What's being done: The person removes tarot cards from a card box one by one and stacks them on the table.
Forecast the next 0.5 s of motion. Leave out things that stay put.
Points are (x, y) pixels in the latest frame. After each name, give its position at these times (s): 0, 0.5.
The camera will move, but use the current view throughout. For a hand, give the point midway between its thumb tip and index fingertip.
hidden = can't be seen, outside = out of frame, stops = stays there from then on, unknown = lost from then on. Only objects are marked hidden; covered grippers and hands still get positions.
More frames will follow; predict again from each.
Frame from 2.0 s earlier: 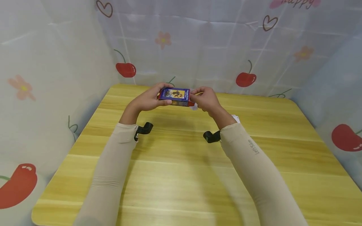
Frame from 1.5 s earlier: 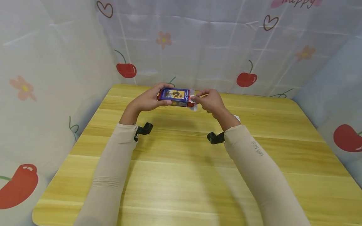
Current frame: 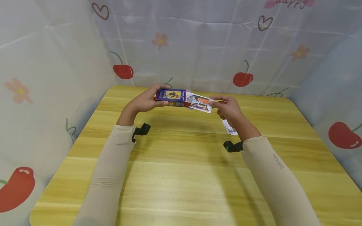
tarot card with gray and orange artwork: (200, 102) (218, 102)
right hand: (212, 100) (228, 108)

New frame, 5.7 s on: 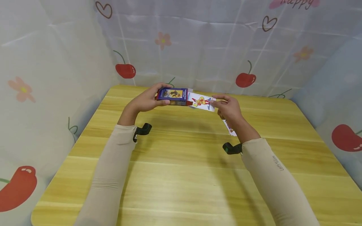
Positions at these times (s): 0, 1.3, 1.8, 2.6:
tarot card with yellow and red figure: (202, 102) (236, 122) (234, 124) (232, 126)
right hand: (213, 99) (246, 126) (243, 130) (231, 111)

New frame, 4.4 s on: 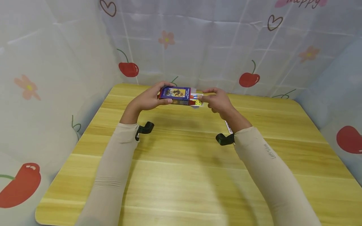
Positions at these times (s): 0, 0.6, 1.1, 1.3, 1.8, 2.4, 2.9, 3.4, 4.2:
tarot card with red-clad figure and green bush: (196, 99) (199, 100) (204, 99) (207, 96) (218, 96) (235, 114) (235, 122) (235, 122) (233, 126)
right hand: (202, 95) (208, 96) (217, 98) (220, 99) (230, 104) (244, 122) (246, 129) (246, 130) (242, 121)

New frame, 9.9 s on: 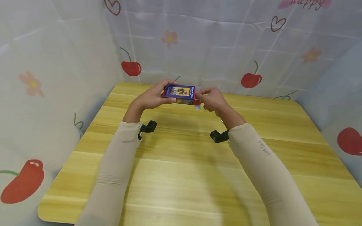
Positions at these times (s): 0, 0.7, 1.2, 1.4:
tarot card with red figure and yellow circles: hidden (202, 98) (204, 99) (209, 97)
right hand: (198, 96) (209, 96) (215, 95) (221, 97)

